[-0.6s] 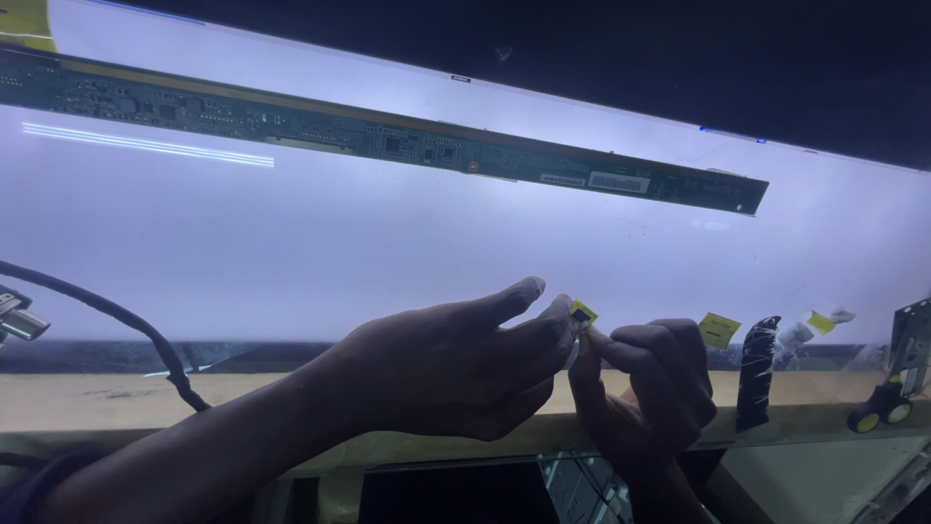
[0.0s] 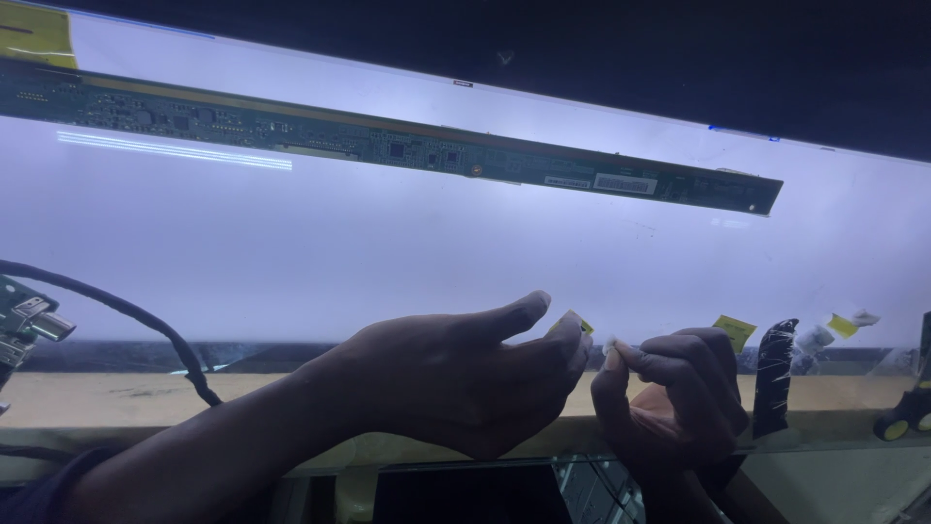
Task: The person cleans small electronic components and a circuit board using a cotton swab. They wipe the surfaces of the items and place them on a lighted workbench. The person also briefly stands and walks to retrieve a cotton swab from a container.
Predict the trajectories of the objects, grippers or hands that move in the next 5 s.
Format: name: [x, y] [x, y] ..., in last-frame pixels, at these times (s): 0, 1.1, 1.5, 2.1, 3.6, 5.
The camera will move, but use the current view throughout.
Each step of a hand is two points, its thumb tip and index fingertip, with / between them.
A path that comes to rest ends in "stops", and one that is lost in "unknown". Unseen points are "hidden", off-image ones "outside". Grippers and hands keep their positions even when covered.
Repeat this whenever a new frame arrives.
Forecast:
small white cotton swab wad: [610, 345] [586, 336] [595, 340] [582, 332] [597, 342] [565, 381]
left hand: [550, 381]/[558, 356] [547, 359]/[565, 331] [547, 361]/[564, 331] [544, 361]/[560, 331] [562, 350]/[578, 337] [540, 386]/[562, 335]
right hand: [617, 339]/[624, 368] [586, 331]/[596, 361] [593, 330]/[603, 364] [590, 332]/[600, 360] [601, 340]/[607, 357] [569, 376]/[572, 393]

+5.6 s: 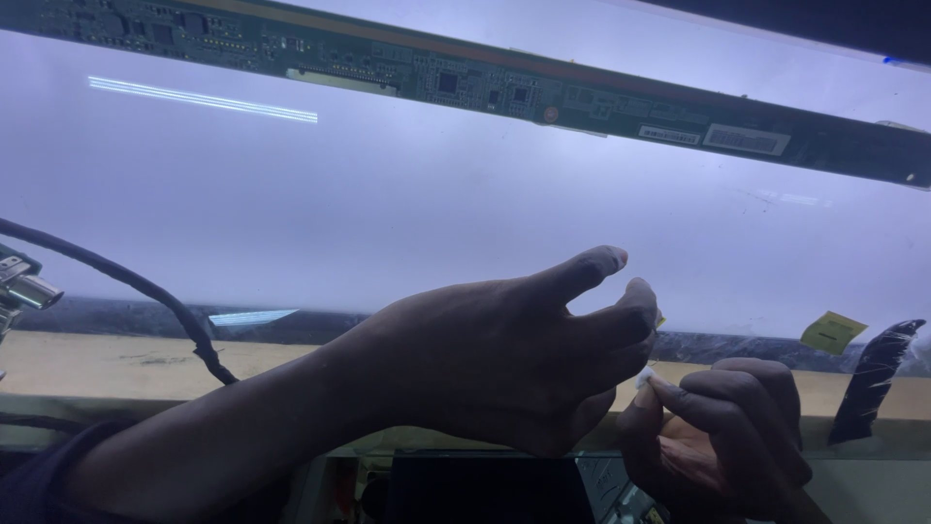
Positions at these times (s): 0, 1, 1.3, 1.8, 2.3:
small yellow flex chip film: [658, 320] [676, 291] [672, 295] [677, 291] [665, 304]
left hand: [622, 375]/[599, 328] [635, 345]/[628, 315] [628, 340]/[630, 315] [630, 342]/[629, 317] [638, 370]/[622, 327]
right hand: [664, 369]/[663, 398] [658, 371]/[664, 374] [656, 373]/[666, 376] [661, 367]/[665, 374] [633, 366]/[639, 379]

